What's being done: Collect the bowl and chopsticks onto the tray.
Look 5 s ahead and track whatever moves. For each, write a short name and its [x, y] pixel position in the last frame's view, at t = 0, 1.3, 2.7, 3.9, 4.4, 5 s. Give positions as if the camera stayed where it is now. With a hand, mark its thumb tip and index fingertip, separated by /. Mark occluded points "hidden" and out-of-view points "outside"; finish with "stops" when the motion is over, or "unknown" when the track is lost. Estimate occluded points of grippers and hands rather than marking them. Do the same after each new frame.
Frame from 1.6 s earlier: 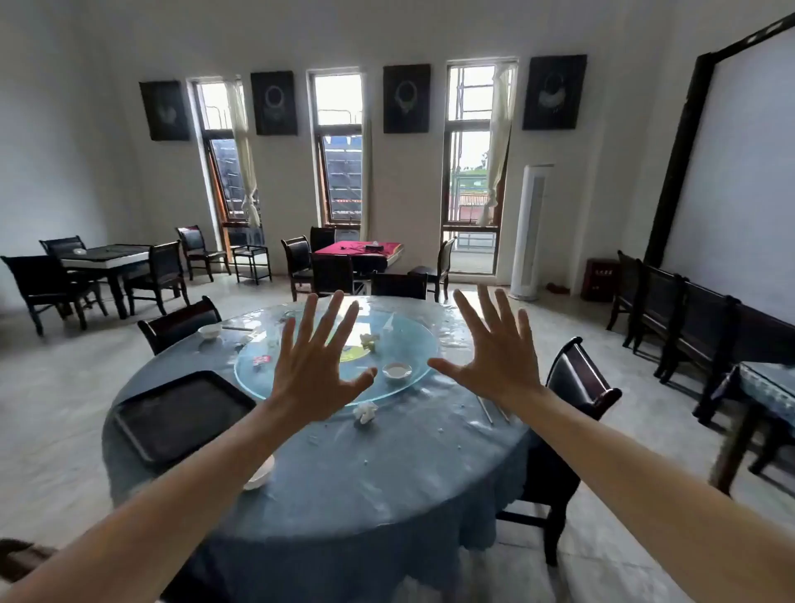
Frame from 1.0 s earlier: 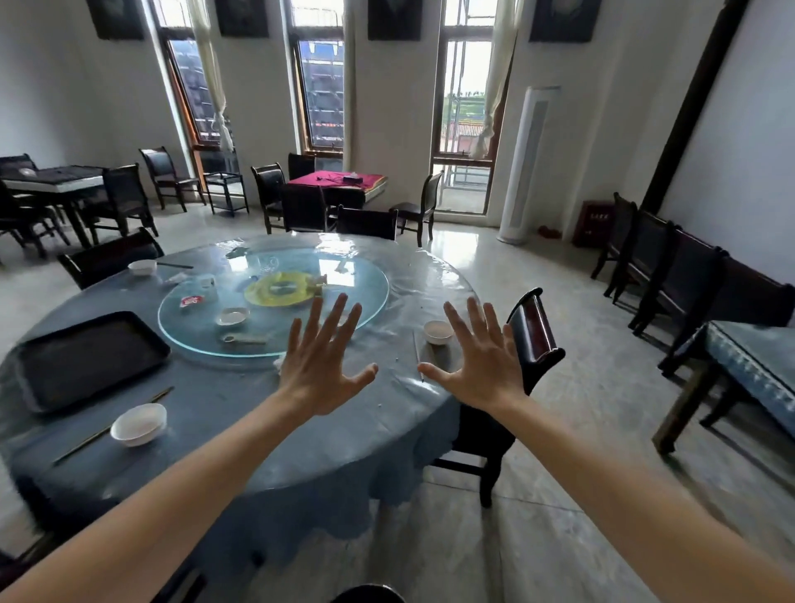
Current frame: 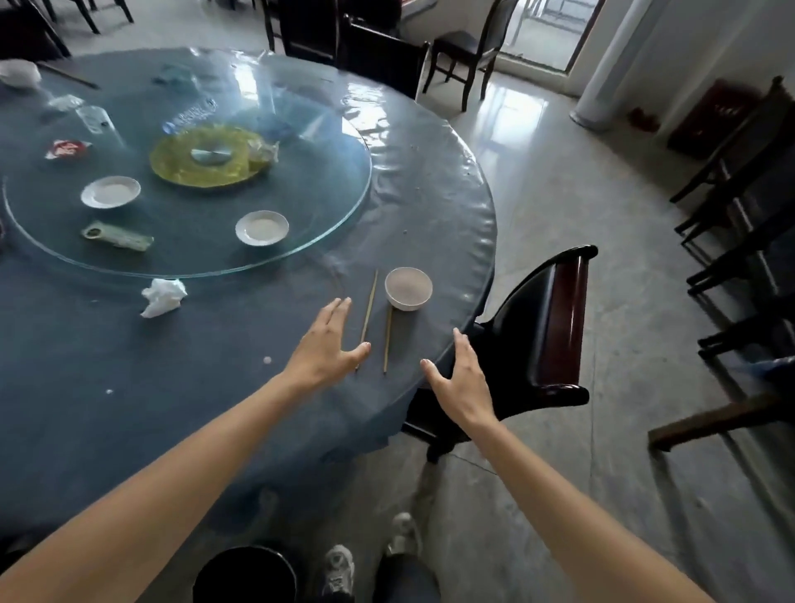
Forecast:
white bowl: [407, 288] [407, 289] [74, 476] outside outside outside
wooden chopsticks: [378, 329] [377, 307] outside outside outside outside
left hand: [368, 345]/[347, 300] [376, 338]/[366, 333] outside outside outside outside
right hand: [424, 361]/[457, 330] [422, 306]/[426, 289] [109, 496]/[124, 456] outside outside outside

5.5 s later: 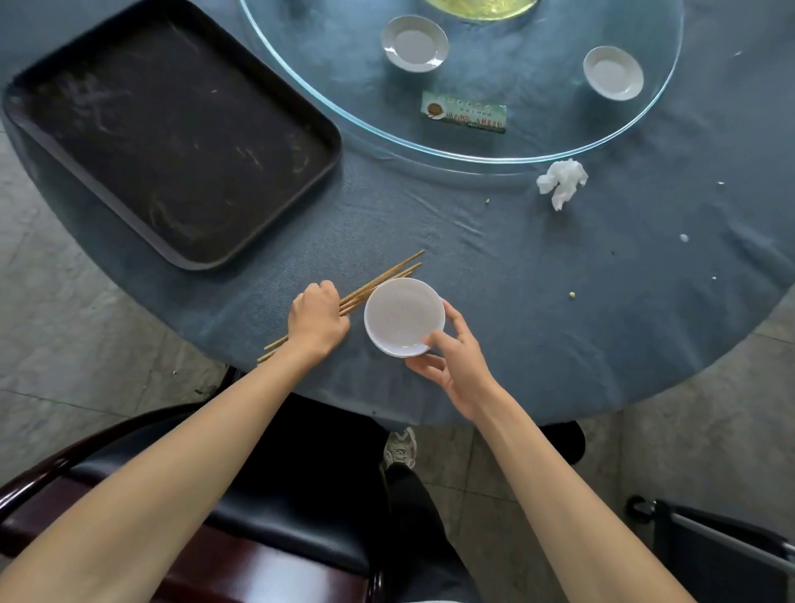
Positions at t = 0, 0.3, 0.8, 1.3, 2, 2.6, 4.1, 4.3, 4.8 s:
white bowl: [404, 316] [422, 324] [350, 354] [74, 363] outside outside outside outside outside
white bowl: [404, 326] [420, 335] [354, 360] [105, 373] outside outside outside hidden hidden
wooden chopsticks: [350, 301] [337, 303] [245, 357] outside outside outside outside outside outside
wooden chopsticks: [353, 302] [339, 302] [253, 349] outside outside outside hidden hidden hidden
left hand: [335, 313]/[328, 304] [343, 321]/[349, 318] [239, 331]/[271, 329] outside outside outside outside outside outside
right hand: [424, 344]/[431, 303] [440, 352]/[446, 311] [378, 385]/[378, 333] [110, 399]/[115, 347] outside outside outside outside outside

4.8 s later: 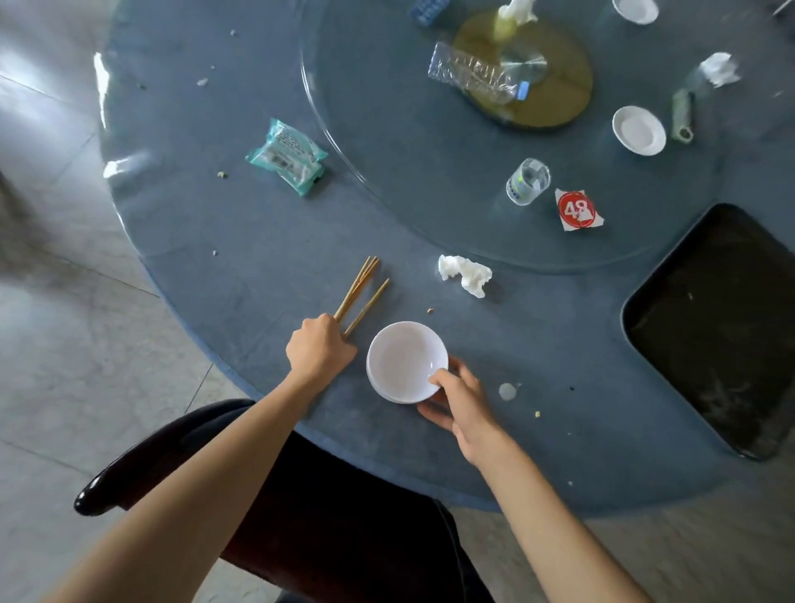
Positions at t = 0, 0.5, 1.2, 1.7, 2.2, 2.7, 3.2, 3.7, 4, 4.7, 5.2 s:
white bowl: [406, 362] [415, 363] [559, 420] [773, 468] [747, 367] [717, 331] stops
wooden chopsticks: [353, 296] [336, 315] [448, 377] [636, 421] [659, 376] [675, 379] [778, 378] outside outside [716, 340] [725, 345]
wooden chopsticks: [365, 308] [345, 309] hidden hidden hidden hidden hidden hidden hidden hidden hidden
left hand: [343, 350]/[332, 345] [331, 333]/[323, 355] [467, 373]/[460, 386] [663, 425]/[666, 436] [689, 371]/[698, 382] [697, 361]/[705, 391] [772, 381]/outside [779, 400]/outside outside [760, 354]/[724, 348] [758, 363]/[728, 352]
right hand: [433, 376]/[430, 356] [438, 386]/[433, 360] [579, 449]/[573, 414] [793, 498]/[776, 463] [769, 382]/[748, 359] [741, 337]/[713, 316] outside outside outside [728, 337]/[715, 328] [756, 343]/[727, 328]

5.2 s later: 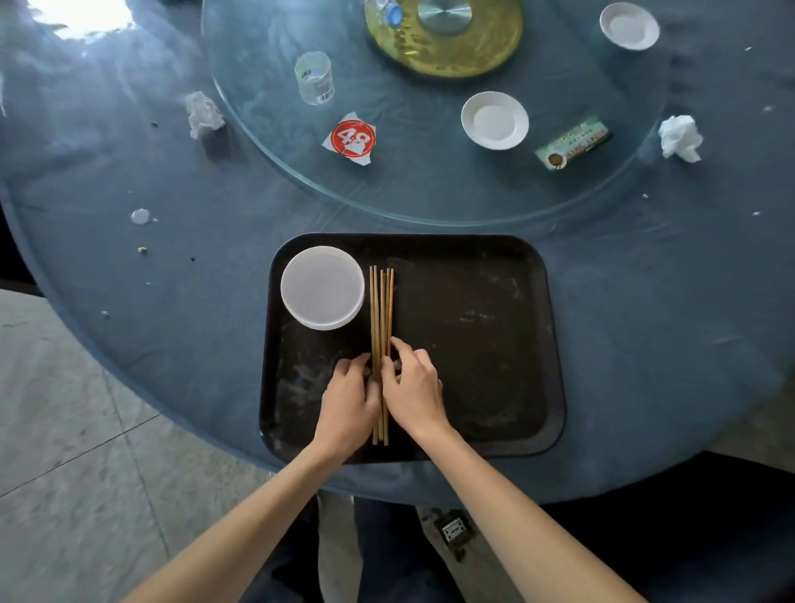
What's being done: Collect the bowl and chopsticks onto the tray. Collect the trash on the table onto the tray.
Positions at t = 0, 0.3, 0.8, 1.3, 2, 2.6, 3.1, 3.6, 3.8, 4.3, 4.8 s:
wooden chopsticks: [380, 351] [363, 342] stops
small white saucer: [494, 121] [494, 121] [494, 121] [494, 121] [494, 121] [494, 121] [494, 121] [494, 121] [494, 121] [493, 120] [519, 132]
small white saucer: [629, 26] [629, 26] [629, 26] [629, 26] [629, 26] [629, 26] [629, 26] [629, 26] [629, 26] [627, 28] [647, 39]
left hand: [371, 374]/[367, 351] [357, 381]/[360, 357] [399, 508]/[406, 426] outside outside outside outside [661, 131]/[633, 128] [588, 136]/[581, 132] [516, 136]/[522, 144] [542, 148]/[545, 148]
right hand: [387, 355]/[394, 335] [401, 368]/[395, 341] [450, 498]/[484, 434] outside outside outside outside [762, 60]/[739, 59] [698, 48]/[682, 56] [656, 38]/[654, 43] [677, 43]/[680, 42]

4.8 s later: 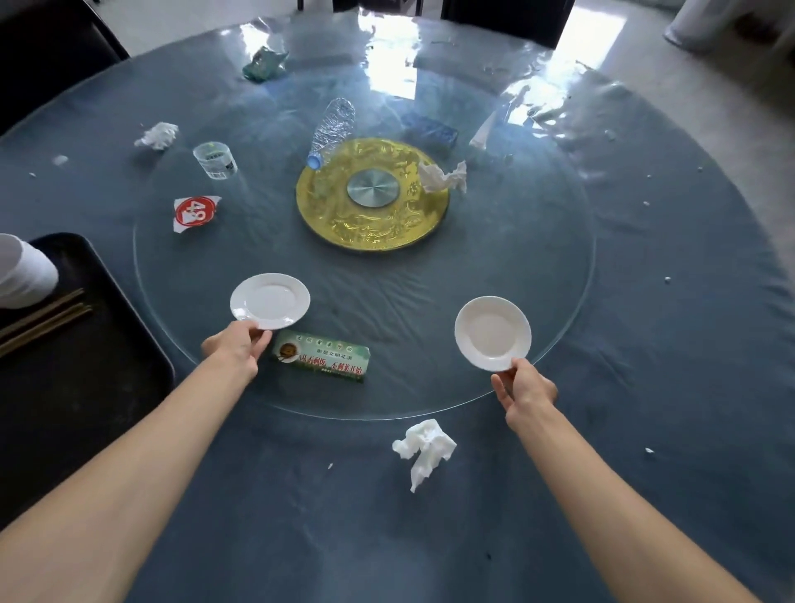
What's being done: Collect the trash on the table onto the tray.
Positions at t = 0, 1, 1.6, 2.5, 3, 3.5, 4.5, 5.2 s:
wooden chopsticks: [43, 321] [43, 321] [43, 321] [43, 321] [43, 321] [43, 321] [43, 321] [32, 368]
small white saucer: [270, 301] outside outside outside outside outside outside outside
small white saucer: [492, 333] outside outside outside outside outside outside outside
left hand: [258, 326]/[248, 326] outside outside outside outside outside outside outside
right hand: [510, 362]/[510, 362] outside outside outside outside outside outside outside/[8, 388]

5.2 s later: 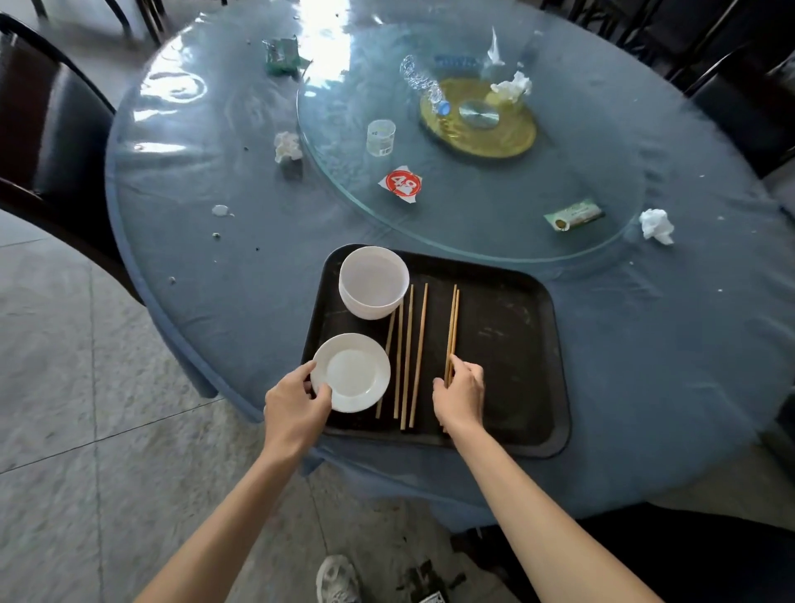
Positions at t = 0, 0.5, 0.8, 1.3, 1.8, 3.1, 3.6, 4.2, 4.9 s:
wooden chopsticks: [422, 353] [406, 353] [401, 352] [401, 354] [401, 354] [401, 354] hidden hidden hidden
clear plastic cup: [380, 138] [380, 138] [380, 138] [380, 138] [380, 138] [380, 138] [380, 138] [371, 134] [420, 85]
left hand: [325, 384]/[320, 358] [302, 378]/[299, 358] [300, 378]/[307, 357] [328, 432]/[310, 350] [331, 520]/[295, 384] [204, 175]/[180, 108] [253, 130]/[245, 103] [288, 155]/[289, 147] [280, 39]/[275, 48]
right hand: [440, 378]/[455, 354] [418, 385]/[422, 352] [412, 386]/[415, 354] [386, 409]/[423, 339] [508, 495]/[565, 368] [333, 174]/[368, 126] [345, 132]/[380, 112] [362, 132]/[377, 118] [411, 85]/[420, 76]

